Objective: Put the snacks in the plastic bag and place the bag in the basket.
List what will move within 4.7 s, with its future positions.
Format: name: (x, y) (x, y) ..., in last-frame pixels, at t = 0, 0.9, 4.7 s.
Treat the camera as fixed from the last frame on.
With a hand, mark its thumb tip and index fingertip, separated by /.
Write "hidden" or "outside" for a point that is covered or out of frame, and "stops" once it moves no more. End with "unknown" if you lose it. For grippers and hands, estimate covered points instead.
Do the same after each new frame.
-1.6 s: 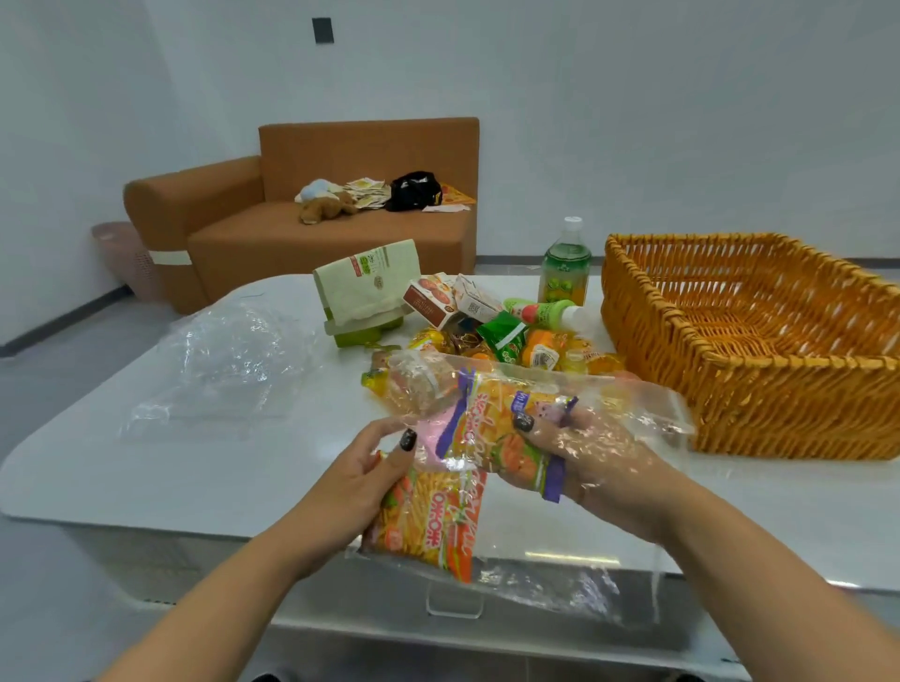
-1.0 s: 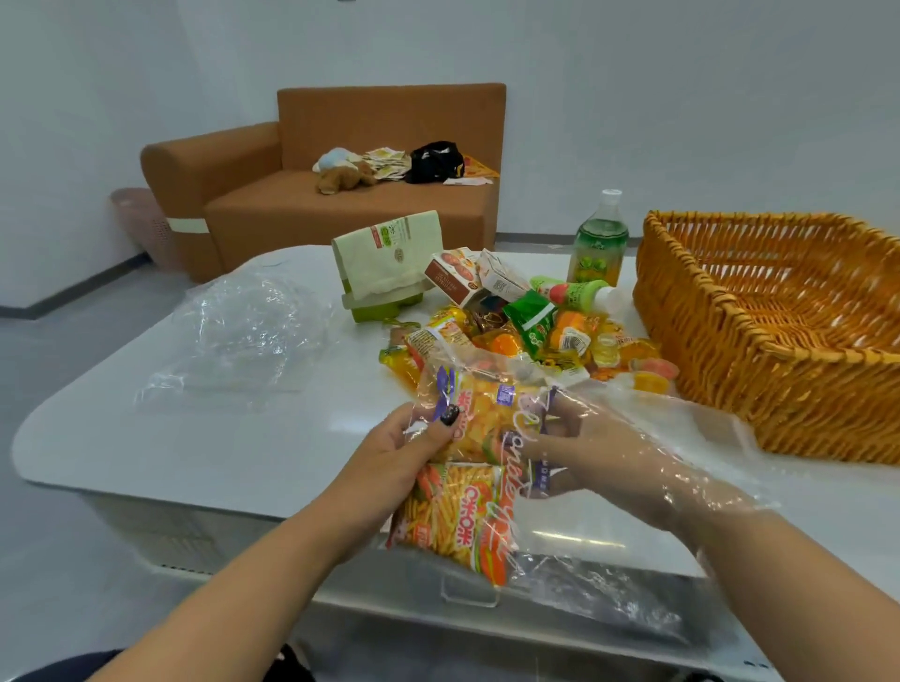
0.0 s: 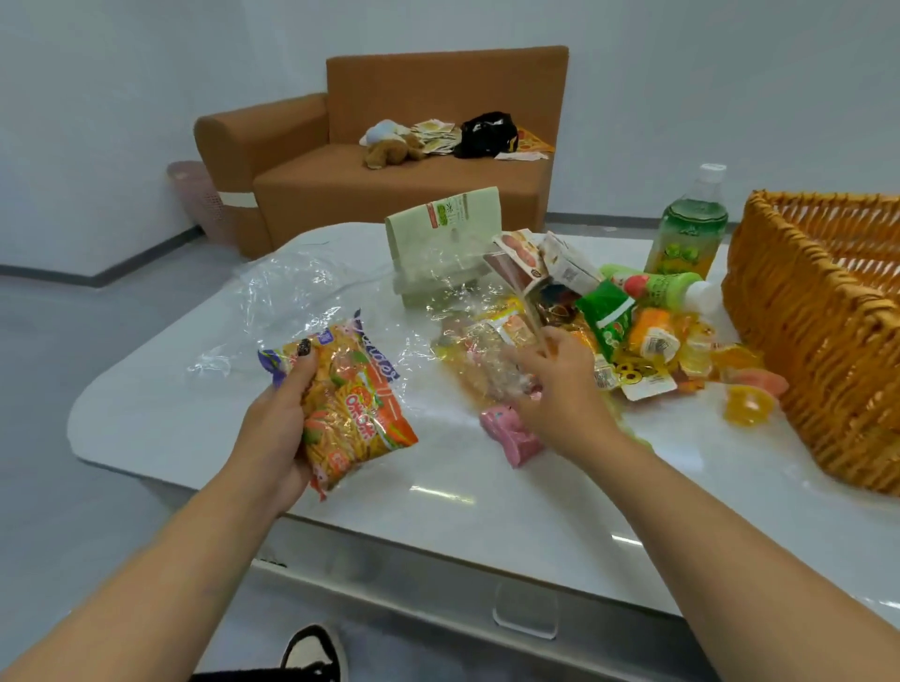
clear plastic bag with white lettering: (401, 366) (437, 350) (391, 386)
orange snack stick packet: (354, 433) (352, 430) (385, 447)
purple-edged snack packet: (330, 366) (340, 342) (330, 366)
orange snack stick packet: (506, 345) (653, 318) (369, 386)
left hand: (317, 353)/(336, 355) (325, 329)/(346, 337) (366, 341)/(366, 367)
right hand: (509, 391)/(506, 345) (625, 323)/(658, 294) (549, 324)/(582, 272)

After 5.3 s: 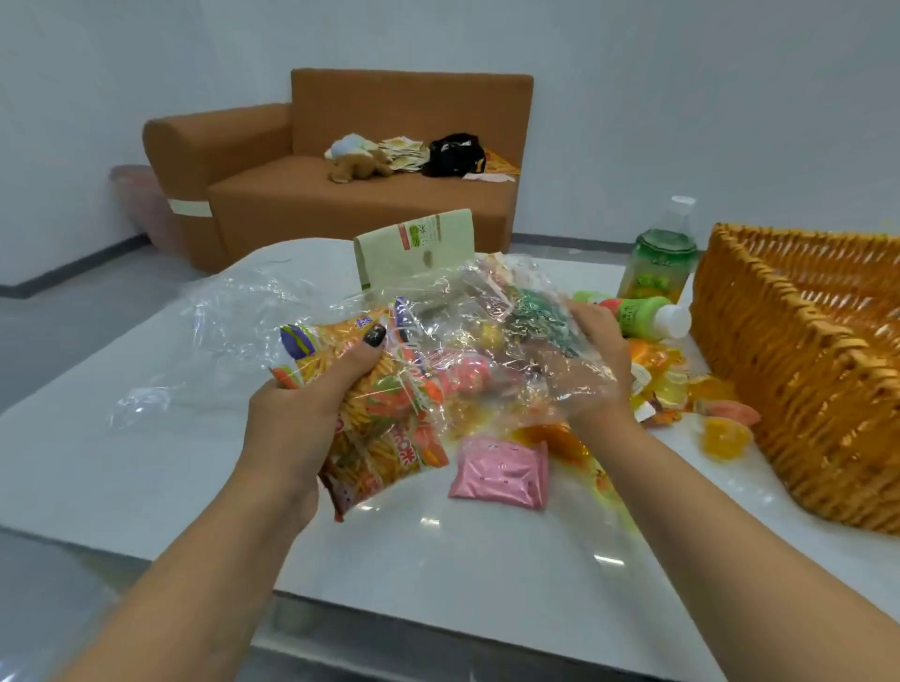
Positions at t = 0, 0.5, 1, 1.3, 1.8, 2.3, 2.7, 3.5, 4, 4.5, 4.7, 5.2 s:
clear plastic bag with white lettering: (450, 366) (487, 423) (589, 464) (595, 475) (587, 467) (592, 459) (569, 429) (387, 306) (355, 316) (463, 373) (492, 422) (563, 496)
orange snack stick packet: (382, 457) (404, 491) (484, 552) (491, 552) (487, 547) (496, 554) (509, 537) (389, 427) (344, 429) (407, 495) (424, 539) (476, 591)
purple-edged snack packet: (345, 345) (405, 365) (488, 394) (502, 396) (498, 393) (506, 398) (494, 394) (339, 314) (362, 333) (389, 355) (424, 388) (490, 433)
orange snack stick packet: (368, 394) (395, 416) (477, 465) (492, 470) (485, 466) (493, 470) (480, 456) (329, 375) (297, 375) (370, 415) (398, 452) (465, 502)
green snack packet: (546, 326) (637, 416) (635, 487) (614, 475) (606, 508) (607, 522) (606, 481) (408, 314) (373, 320) (475, 405) (507, 463) (575, 561)
red snack packet: (461, 374) (461, 374) (461, 374) (461, 374) (461, 374) (461, 374) (461, 374) (461, 374) (453, 370) (680, 428) (763, 425) (652, 470)
left hand: (382, 346)/(370, 359) (406, 384)/(400, 378) (500, 437)/(488, 423) (518, 441)/(497, 423) (512, 429)/(492, 416) (501, 435)/(514, 425) (480, 414)/(509, 413) (308, 332)/(354, 323) (275, 324)/(322, 320) (366, 365)/(407, 371) (398, 403)/(435, 410) (481, 465)/(497, 460)
right hand: (531, 335)/(545, 299) (630, 415)/(613, 398) (633, 539)/(655, 475) (588, 507)/(553, 487) (589, 513)/(577, 503) (585, 528)/(573, 512) (622, 446)/(609, 418) (536, 419)/(525, 401) (469, 386)/(455, 351) (660, 410)/(638, 400) (743, 423)/(707, 382) (662, 458)/(635, 448)

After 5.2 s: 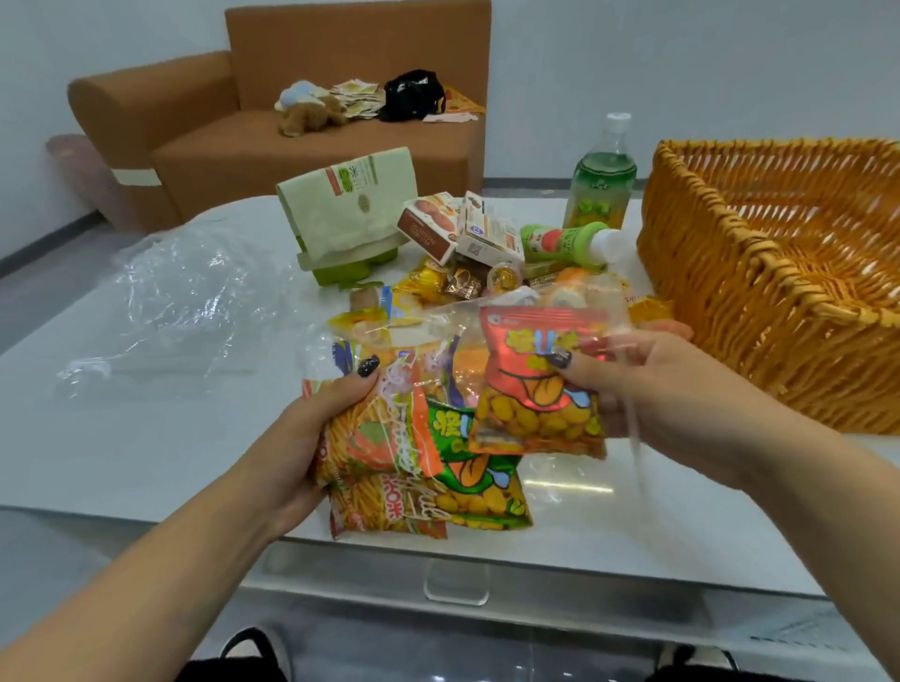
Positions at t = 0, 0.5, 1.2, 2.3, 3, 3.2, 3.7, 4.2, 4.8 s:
clear plastic bag with white lettering: (471, 415) (485, 438) (449, 402) (456, 315) (241, 283) (234, 253) (280, 244) (239, 258) (217, 262)
orange snack stick packet: (387, 506) (387, 520) (398, 511) (434, 420) (307, 401) (308, 373) (355, 346) (302, 352) (265, 351)
purple-edged snack packet: (398, 363) (393, 376) (365, 377) hidden (338, 312) (328, 279) (366, 267) (324, 286) (297, 284)
orange snack stick packet: (375, 429) (390, 448) (380, 439) hidden (265, 350) (263, 318) (311, 296) hidden hidden
green snack packet: (475, 471) (496, 519) (504, 473) (491, 343) (231, 291) (220, 265) (278, 251) (225, 261) (199, 249)
red snack packet: (541, 380) (503, 432) (462, 405) (434, 293) (197, 241) (174, 216) (238, 203) (188, 218) (163, 209)
white and black snack sachet: (513, 306) (513, 306) (513, 306) (513, 306) (513, 306) (472, 313) (414, 351) stops
small orange snack pouch: (566, 290) (566, 290) (566, 290) (566, 290) (566, 290) (511, 295) (490, 300) (475, 301) (503, 318)
brown chocolate wrapper: (464, 281) (464, 281) (464, 281) (464, 281) (464, 281) (464, 281) (534, 289) (500, 353) (492, 370)
left hand: (386, 392)/(410, 389) (400, 399)/(419, 400) (370, 393)/(400, 390) (513, 458)/(386, 299) (306, 349)/(257, 304) (297, 319)/(258, 281) (348, 286)/(307, 264) (294, 303)/(278, 272) (271, 295)/(260, 265)
right hand: (554, 368)/(537, 363) (495, 382)/(499, 398) (497, 382)/(504, 387) (463, 290)/(467, 249) (505, 326)/(523, 274) (469, 334)/(477, 306) (510, 338)/(496, 318) (476, 290)/(479, 297) (489, 315)/(478, 309)

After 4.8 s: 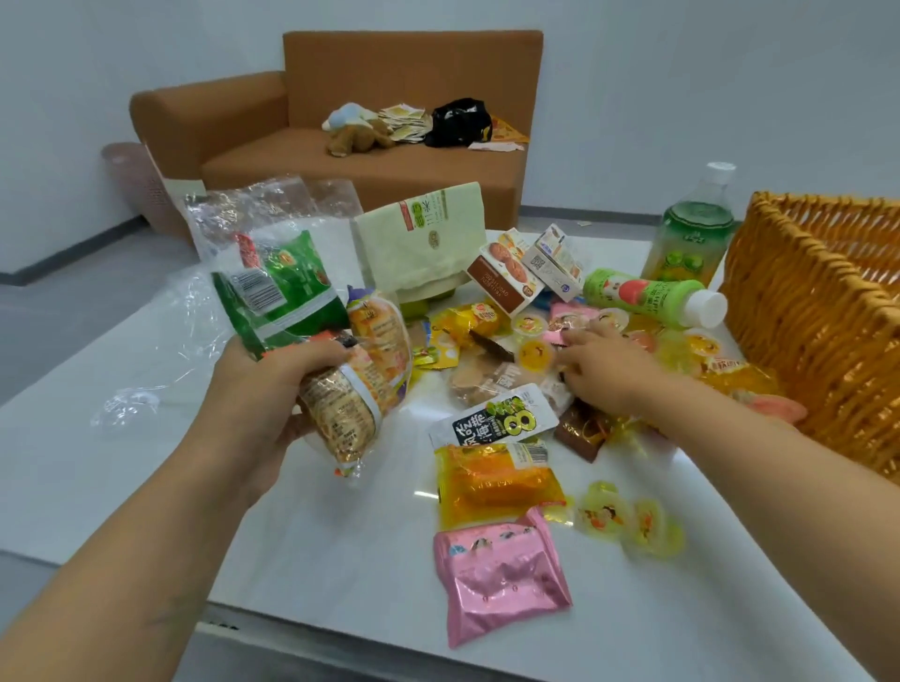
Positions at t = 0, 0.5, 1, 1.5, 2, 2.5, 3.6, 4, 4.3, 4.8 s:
clear plastic bag with white lettering: (298, 309) (333, 303) (341, 308) (321, 323) (358, 339) (409, 342) (533, 569) (537, 586) (595, 566) (634, 506)
orange snack stick packet: (340, 411) (377, 416) (382, 418) (358, 438) (391, 462) (443, 486) outside outside outside (543, 669)
purple-edged snack packet: (380, 337) (412, 339) (421, 345) (404, 357) (442, 377) (509, 384) outside outside outside (713, 661)
orange snack stick packet: hidden hidden hidden hidden hidden (402, 408) (437, 596) (481, 591) (514, 588) (570, 581)
green snack packet: (281, 295) (323, 299) (332, 297) (312, 312) (354, 334) (387, 336) (503, 538) (534, 574) (529, 521) (568, 474)
red snack packet: (253, 253) (300, 247) (306, 248) (295, 259) (342, 278) (417, 281) (558, 459) (568, 493) (588, 436) (607, 379)
red snack packet: (711, 414) (711, 414) (711, 414) (711, 414) (682, 402) (663, 391) (786, 552) (718, 609) (777, 589) (769, 472)
pink snack packet: (501, 575) (501, 575) (501, 575) (581, 524) (610, 555) (610, 555) (610, 555) hidden hidden hidden
small orange snack pouch: (591, 382) (613, 398) (643, 420) (704, 466) stops
left hand: (354, 350)/(341, 313) (383, 355)/(371, 310) (392, 362)/(378, 313) (369, 379)/(358, 325) (414, 408)/(388, 347) (445, 440)/(449, 377) outside/(535, 583) (476, 678)/(570, 621) (535, 664)/(573, 534) (601, 594)/(609, 493)
right hand: (562, 370)/(546, 360) (591, 386)/(594, 361) (607, 480)/(628, 402) (531, 585)/(543, 522) (683, 402)/(710, 350) (653, 403)/(675, 374) (735, 487)/(662, 323) (656, 596)/(673, 568) (659, 533)/(591, 447) (702, 522)/(681, 413)

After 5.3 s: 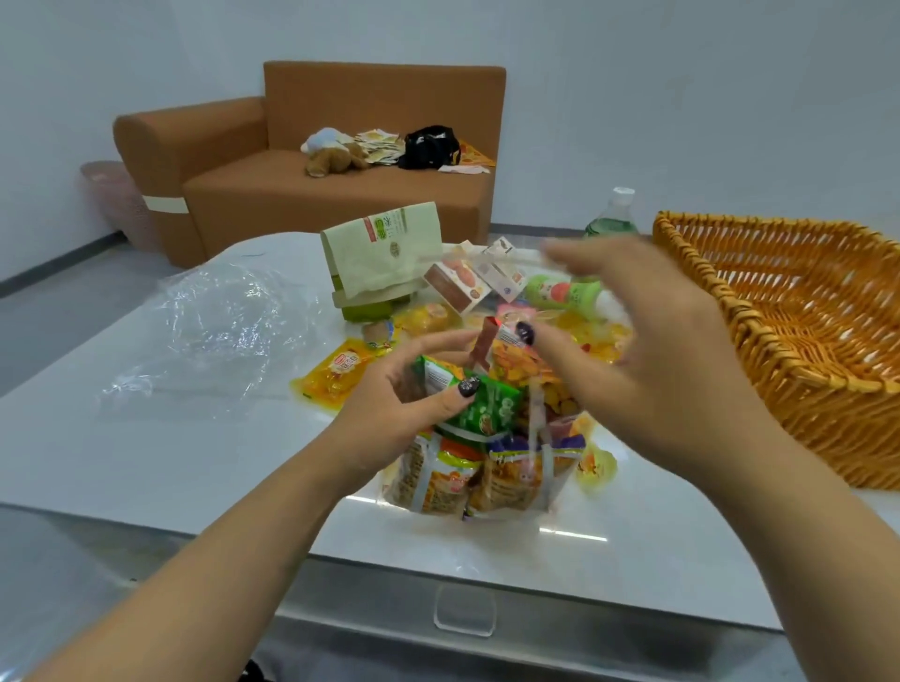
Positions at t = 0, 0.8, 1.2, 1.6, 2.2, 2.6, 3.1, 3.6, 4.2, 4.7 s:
clear plastic bag with white lettering: (485, 401) (480, 441) (494, 457) (501, 476) (499, 481) (500, 489) (517, 495) (515, 513) (500, 546) (498, 554)
orange snack stick packet: (430, 474) (424, 516) (441, 543) (450, 556) (450, 557) (451, 557) (470, 544) (464, 559) (432, 582) (430, 584)
purple-edged snack packet: (526, 474) (516, 515) (535, 530) (544, 539) (542, 536) (542, 536) (556, 523) (556, 536) (542, 569) (541, 571)
green snack packet: (471, 404) (451, 436) (461, 448) (465, 454) (460, 452) (458, 454) (478, 449) (473, 457) (469, 483) (468, 485)
red snack packet: (534, 382) (518, 417) (539, 433) (543, 439) (537, 435) (533, 434) (553, 437) (550, 442) (546, 474) (548, 477)
left hand: (472, 394)/(476, 337) (425, 366)/(454, 354) (429, 379)/(458, 368) (413, 396)/(445, 375) (406, 388)/(434, 371) (407, 392)/(434, 373) (430, 413)/(447, 420) (461, 431)/(423, 432) (457, 456)/(443, 427) (447, 448)/(422, 498)
right hand: (531, 318)/(536, 245) (541, 394)/(556, 317) (563, 379)/(556, 380) (576, 385)/(565, 370) (568, 383)/(559, 372) (587, 388)/(565, 375) (613, 402)/(598, 408) (565, 415)/(575, 403) (564, 458)/(575, 408) (558, 459)/(592, 444)

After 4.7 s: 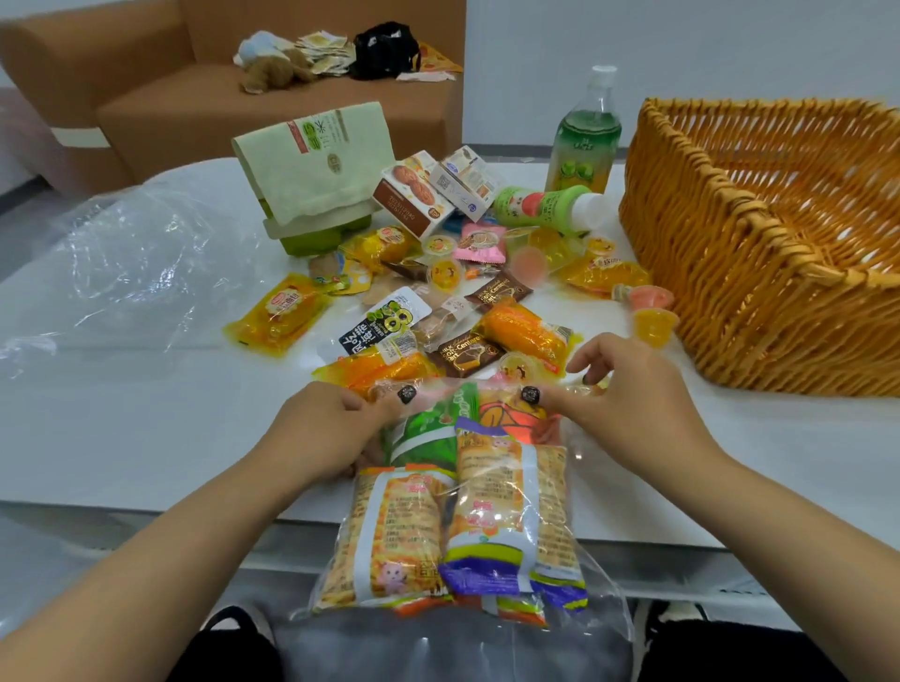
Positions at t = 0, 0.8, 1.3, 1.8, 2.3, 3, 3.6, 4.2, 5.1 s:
clear plastic bag with white lettering: (464, 499) (411, 373) (395, 339) (450, 381) (490, 395) outside (779, 193) (826, 215) outside
orange snack stick packet: (390, 539) (333, 443) (313, 394) (365, 422) (396, 434) (859, 204) hidden hidden hidden
purple-edged snack packet: (512, 513) (454, 430) (429, 397) (477, 464) (495, 470) outside hidden hidden hidden
green snack packet: (429, 429) (380, 317) (373, 276) (458, 342) (473, 351) (891, 107) hidden hidden hidden
red snack packet: (517, 413) (481, 305) (476, 275) (552, 363) (580, 360) outside outside (855, 254) outside
left hand: (404, 389)/(378, 446) (317, 261)/(354, 272) (314, 199)/(355, 218) (424, 235)/(444, 271) (431, 241)/(452, 258) (764, 264)/(697, 173) (838, 323)/(740, 253) (819, 358)/(742, 267) (627, 399)/(606, 308)
right hand: (529, 392)/(567, 373) (539, 281)/(505, 266) (545, 276)/(519, 230) (538, 400)/(502, 317) (522, 422)/(506, 341) outside (783, 227)/(801, 208) (808, 269)/(778, 245) (742, 287)/(705, 238)

